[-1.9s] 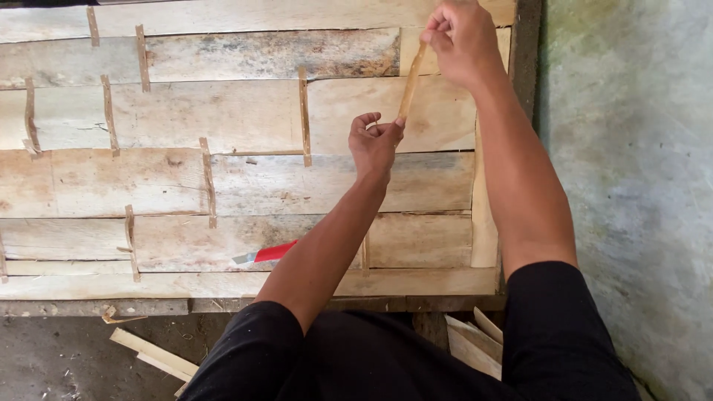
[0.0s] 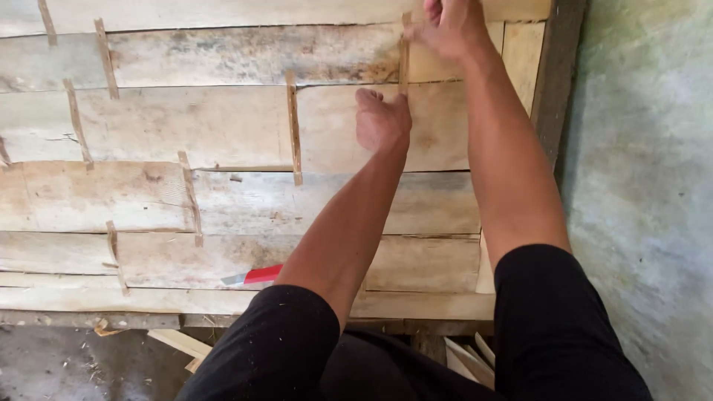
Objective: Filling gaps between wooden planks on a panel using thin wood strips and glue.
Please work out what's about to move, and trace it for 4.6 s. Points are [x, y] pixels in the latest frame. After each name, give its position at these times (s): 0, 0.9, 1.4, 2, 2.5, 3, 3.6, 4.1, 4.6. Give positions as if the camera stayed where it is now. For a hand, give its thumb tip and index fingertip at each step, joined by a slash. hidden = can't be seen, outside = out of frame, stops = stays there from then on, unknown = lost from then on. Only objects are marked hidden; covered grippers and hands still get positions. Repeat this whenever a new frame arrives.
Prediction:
short brown tape strip: [404, 58] [400, 47] [400, 103] stops
short brown tape strip: hidden hidden [294, 239] [233, 297] [263, 273] [361, 263] [366, 343] [465, 360] [508, 212]
left hand: [405, 92]/[377, 94] [426, 117]/[422, 105] [287, 247]/[268, 236] [215, 320]/[193, 300] [266, 282]/[231, 270] [361, 268]/[328, 251] [357, 303]/[340, 239] [432, 280]/[380, 193] [479, 218]/[446, 161]
right hand: [411, 28]/[434, 7] [399, 85]/[409, 16] [430, 18]/[421, 25] outside/[441, 10] [405, 9]/[396, 24] [386, 287]/[372, 226] [392, 354]/[406, 396] [498, 355]/[556, 369] [559, 221]/[629, 210]

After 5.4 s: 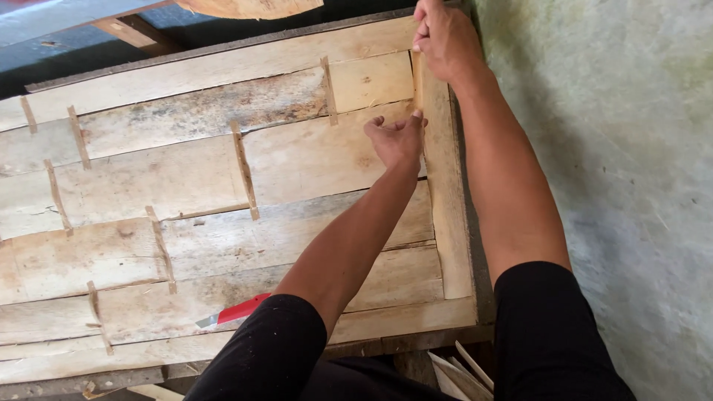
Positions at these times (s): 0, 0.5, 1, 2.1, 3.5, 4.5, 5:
short brown tape strip: [419, 80] [414, 82] [412, 99] [417, 88] [414, 87] [417, 80] [418, 78]
left hand: [418, 113]/[381, 118] [412, 114]/[385, 112] [412, 134]/[375, 103] [417, 124]/[383, 85] [409, 123]/[386, 92] [418, 112]/[392, 110] [420, 106]/[391, 101]
right hand: [418, 36]/[421, 15] [415, 44]/[416, 21] [414, 61]/[415, 44] [420, 55]/[424, 30] [413, 52]/[417, 26] [409, 48]/[412, 47] [411, 47]/[413, 46]

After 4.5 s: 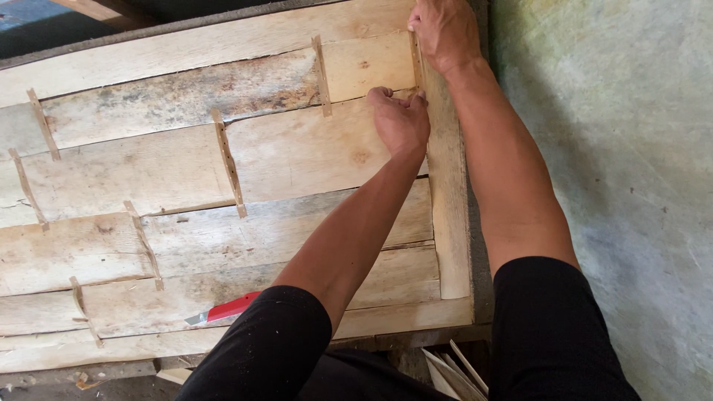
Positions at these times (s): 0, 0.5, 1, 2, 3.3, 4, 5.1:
short brown tape strip: hidden hidden hidden hidden [431, 117] [447, 85] [430, 110]
left hand: [421, 95]/[392, 92] [424, 87]/[391, 82] [421, 88]/[391, 83] [396, 83]/[382, 90] [405, 83]/[391, 76] [405, 69]/[392, 62] [409, 68]/[405, 56]
right hand: [412, 18]/[416, 17] [415, 17]/[417, 15] outside [413, 84]/[420, 28] [446, 95]/[442, 96] [463, 54]/[456, 59] [432, 131]/[431, 130]

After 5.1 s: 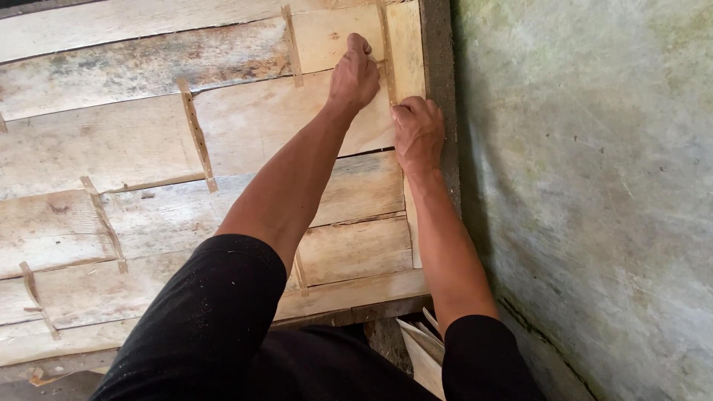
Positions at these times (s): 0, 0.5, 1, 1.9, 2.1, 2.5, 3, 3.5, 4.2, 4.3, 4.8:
left hand: [368, 60]/[363, 49] [327, 107]/[316, 76] [307, 150]/[267, 115] [302, 128]/[259, 85] [294, 186]/[250, 148] [346, 277]/[315, 235] [346, 273]/[315, 230] [312, 274]/[291, 241] [188, 358]/[205, 355] [175, 375]/[197, 370] outside
right hand: [393, 113]/[392, 111] [395, 126]/[398, 97] [338, 61]/[376, 17] [369, 129]/[408, 101] [390, 113]/[430, 85] [365, 40]/outside [367, 36]/outside [379, 125]/[427, 94] [223, 343]/[216, 329] [183, 377]/[172, 368] outside

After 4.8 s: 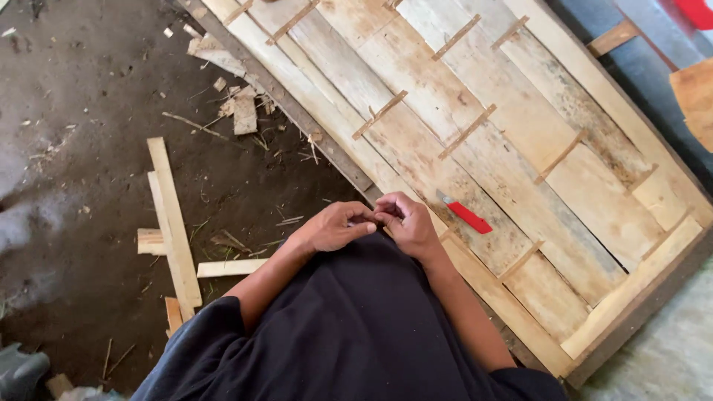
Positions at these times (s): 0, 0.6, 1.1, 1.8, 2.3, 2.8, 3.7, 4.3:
left hand: [372, 227]/[375, 221] [344, 209]/[359, 175] [285, 210]/[299, 154] [185, 94]/[235, 80] [141, 1]/[211, 13] outside outside outside
right hand: [379, 215]/[378, 203] [356, 187]/[359, 171] [306, 157]/[307, 149] [230, 91]/[227, 75] [212, 15]/[207, 6] outside outside outside

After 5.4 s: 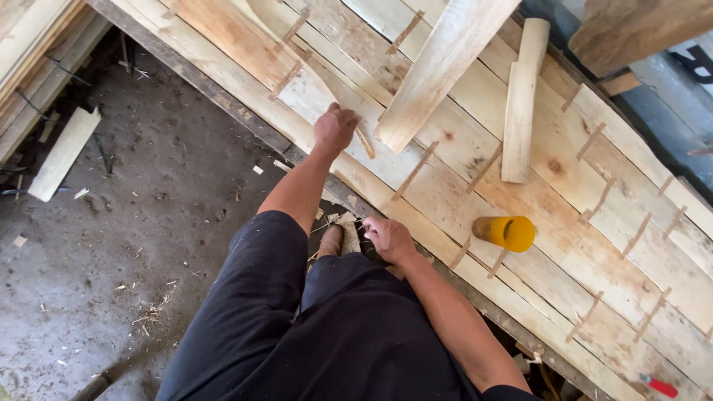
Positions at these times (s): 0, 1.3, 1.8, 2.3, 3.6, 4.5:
long brown tape strip: [312, 74] [349, 149] [389, 170] [417, 199] [374, 131] [369, 149]
left hand: [356, 119]/[351, 112] [438, 342]/[446, 324] [408, 299]/[419, 260] [411, 212]/[422, 214] [438, 230]/[434, 225] [435, 236]/[441, 231]
right hand: [367, 232]/[367, 226] [375, 193]/[380, 178] [421, 213]/[420, 210] [468, 260]/[466, 250] [435, 232]/[434, 224] [483, 268]/[514, 237]

